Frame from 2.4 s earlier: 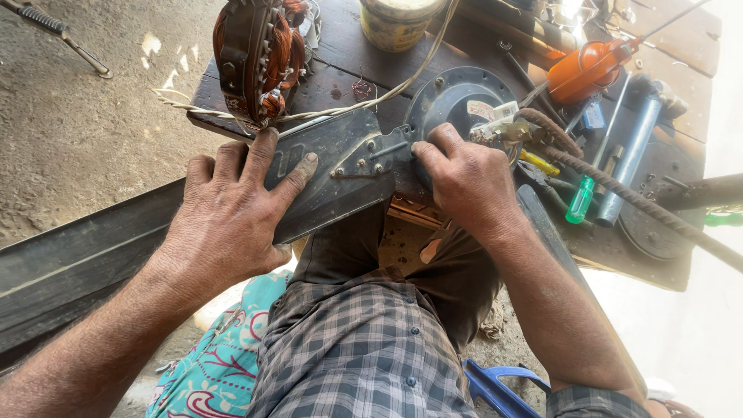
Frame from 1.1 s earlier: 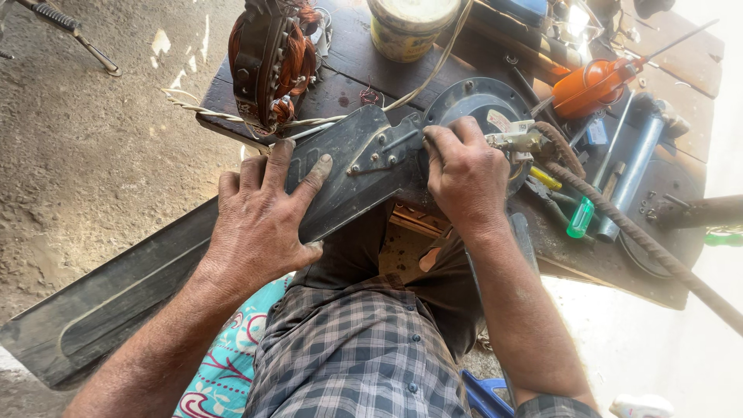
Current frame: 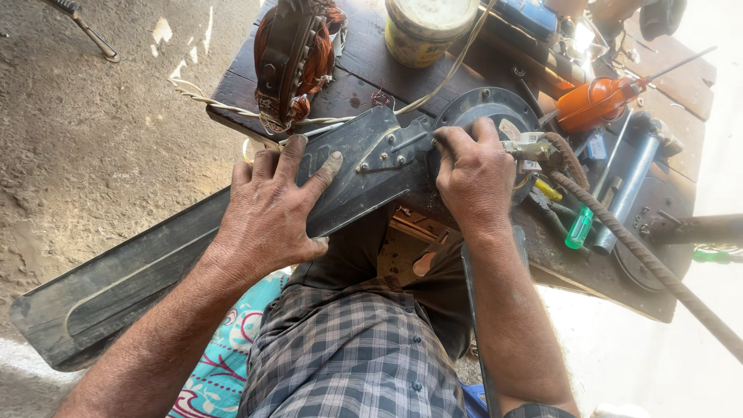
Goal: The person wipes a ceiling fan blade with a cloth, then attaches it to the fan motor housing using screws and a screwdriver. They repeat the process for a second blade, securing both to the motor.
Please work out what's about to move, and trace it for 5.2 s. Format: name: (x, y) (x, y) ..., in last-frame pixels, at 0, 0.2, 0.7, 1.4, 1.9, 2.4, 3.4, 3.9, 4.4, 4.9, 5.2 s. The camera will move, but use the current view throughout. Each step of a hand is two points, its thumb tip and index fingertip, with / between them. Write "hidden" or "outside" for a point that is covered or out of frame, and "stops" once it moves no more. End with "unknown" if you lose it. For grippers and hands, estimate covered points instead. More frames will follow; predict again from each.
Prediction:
dark metal fan blade: (207, 238) (208, 238) (210, 236) (304, 170) (309, 160) (308, 163) (320, 158) (290, 168) (213, 199) (202, 212) (201, 209)
left hand: (316, 247)/(336, 158) (317, 246)/(338, 157) (317, 247)/(338, 159) (324, 229)/(341, 148) (291, 220)/(306, 143) (287, 226)/(304, 151) (308, 227)/(325, 143) (308, 228)/(333, 149) (310, 226)/(334, 149) (321, 233)/(332, 154) (319, 231)/(332, 152)
right hand: (438, 142)/(437, 132) (438, 144)/(437, 135) (434, 146)/(444, 141) (457, 131)/(460, 133) (463, 139)/(462, 140) (461, 141)/(463, 144) (458, 141)/(458, 131) (449, 135)/(446, 121) (427, 140)/(445, 123) (432, 141)/(436, 132) (432, 142)/(434, 132)

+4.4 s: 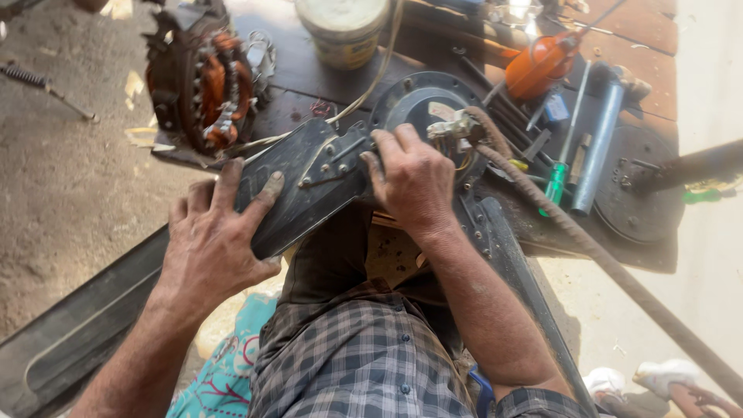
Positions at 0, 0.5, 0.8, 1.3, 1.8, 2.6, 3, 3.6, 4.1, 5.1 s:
dark metal fan blade: (163, 265) (154, 280) (152, 278) (151, 273) (149, 281) (174, 317) (155, 302) (152, 296) (151, 291) (123, 268)
round black fan motor housing with one blade attached: (430, 125) (430, 125) (430, 125) (430, 125) (427, 134) (414, 128) (418, 133) (418, 134) (418, 134) (416, 141)
left hand: (271, 264)/(275, 185) (283, 268)/(274, 190) (280, 268)/(273, 189) (277, 267)/(272, 187) (267, 280)/(276, 190) (290, 302)/(284, 220) (278, 298)/(279, 215) (278, 296)/(281, 215) (279, 291)/(281, 212) (244, 279)/(273, 200)
right hand: (363, 155)/(375, 135) (368, 155)/(369, 145) (368, 156)/(367, 146) (361, 154)/(377, 152) (366, 159)/(369, 149) (376, 181)/(373, 168) (380, 188)/(379, 175) (375, 190)/(378, 172) (372, 187)/(383, 178) (358, 191)/(381, 186)

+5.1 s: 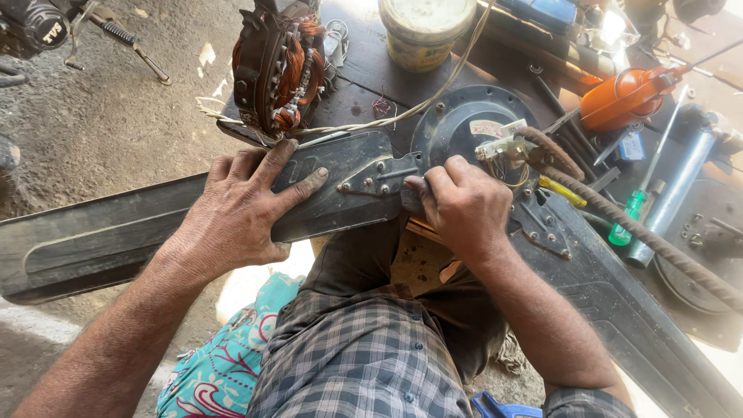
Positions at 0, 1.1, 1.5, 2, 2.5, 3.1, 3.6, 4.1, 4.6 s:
dark metal fan blade: (180, 215) (290, 182) (300, 184) (304, 186) (312, 183) (315, 184) (315, 187) (292, 183) (195, 237)
round black fan motor housing with one blade attached: (476, 139) (481, 123) (474, 135) stops
left hand: (283, 248)/(324, 176) (283, 244)/(317, 170) (279, 251)/(310, 174) (283, 248)/(310, 179) (295, 247)/(320, 175) (298, 248)/(319, 179) (297, 247)/(315, 180) (301, 249)/(325, 177) (303, 269)/(330, 191)
right hand: (408, 180)/(431, 179) (434, 166)/(443, 165) (436, 166)/(446, 158) (436, 165)/(444, 162) (550, 252)/(548, 240) (672, 225)/(675, 218) (664, 230)/(667, 225) (643, 229)/(659, 237) (445, 180)/(446, 171)

